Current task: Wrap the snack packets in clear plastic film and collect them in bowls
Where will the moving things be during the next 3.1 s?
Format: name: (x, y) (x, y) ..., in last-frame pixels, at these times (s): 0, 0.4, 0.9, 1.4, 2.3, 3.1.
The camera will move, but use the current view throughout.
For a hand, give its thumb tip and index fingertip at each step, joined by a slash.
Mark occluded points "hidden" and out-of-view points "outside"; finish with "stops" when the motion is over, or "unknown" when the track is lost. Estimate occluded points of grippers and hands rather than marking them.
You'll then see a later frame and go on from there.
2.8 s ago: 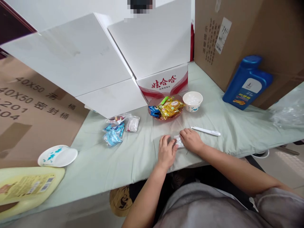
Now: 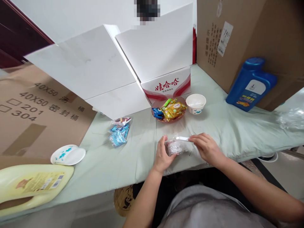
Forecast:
white pen-shaped cutter: (188, 139) (208, 133) (215, 134) stops
clear plastic film sheet: (181, 148) (186, 141) (169, 143) (161, 145) (173, 140) (170, 161)
left hand: (177, 152)/(167, 137) (175, 150)/(174, 145) (163, 147)/(162, 148) (170, 158)/(173, 154) (165, 150)/(169, 146) (178, 161)/(184, 157)
right hand: (196, 143)/(188, 141) (212, 136)/(205, 134) (185, 150)/(180, 145) (181, 143)/(179, 139) (186, 143)/(181, 144) (184, 137)/(181, 136)

